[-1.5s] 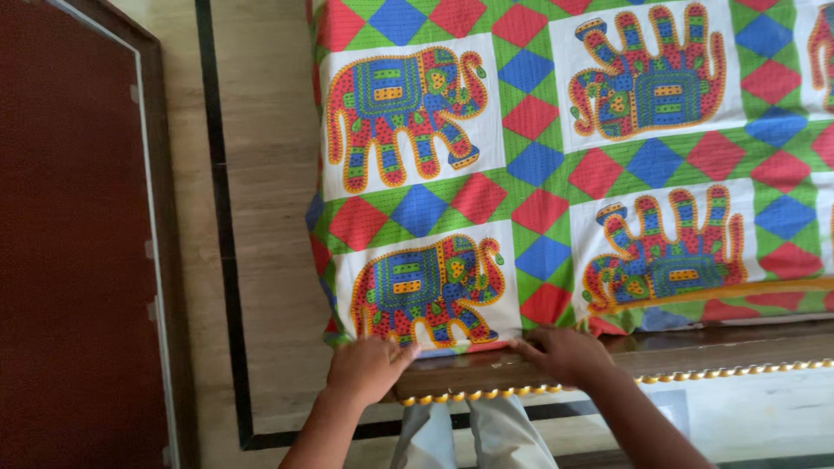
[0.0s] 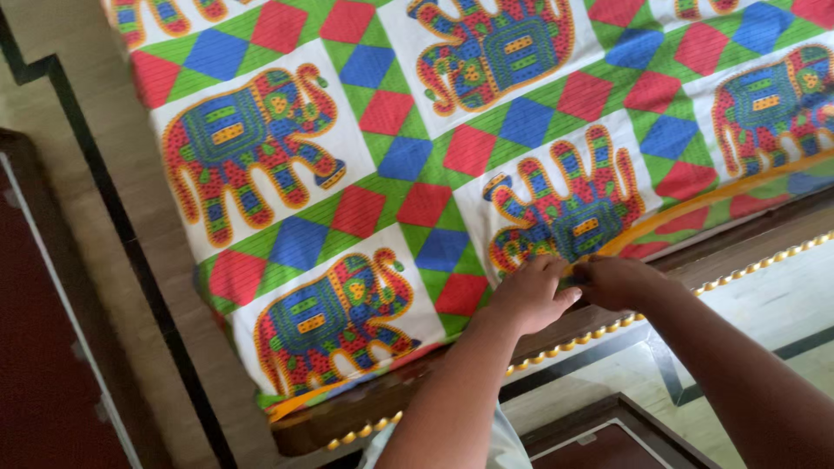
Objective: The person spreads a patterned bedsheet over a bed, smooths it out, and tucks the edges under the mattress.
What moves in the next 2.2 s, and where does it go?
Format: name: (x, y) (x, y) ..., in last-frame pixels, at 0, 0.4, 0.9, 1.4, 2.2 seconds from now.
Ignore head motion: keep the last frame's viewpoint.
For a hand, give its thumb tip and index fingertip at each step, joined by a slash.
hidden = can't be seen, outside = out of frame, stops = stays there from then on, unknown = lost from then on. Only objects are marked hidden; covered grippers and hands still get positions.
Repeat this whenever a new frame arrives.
left hand: (580, 291)/(562, 260) (612, 278)/(586, 254) (645, 252)/(616, 235) (628, 252)/(610, 252) (411, 338)/(394, 352)
right hand: (574, 294)/(572, 273) (616, 262)/(611, 231) (644, 243)/(642, 223) (622, 236)/(636, 222) (465, 331)/(478, 312)

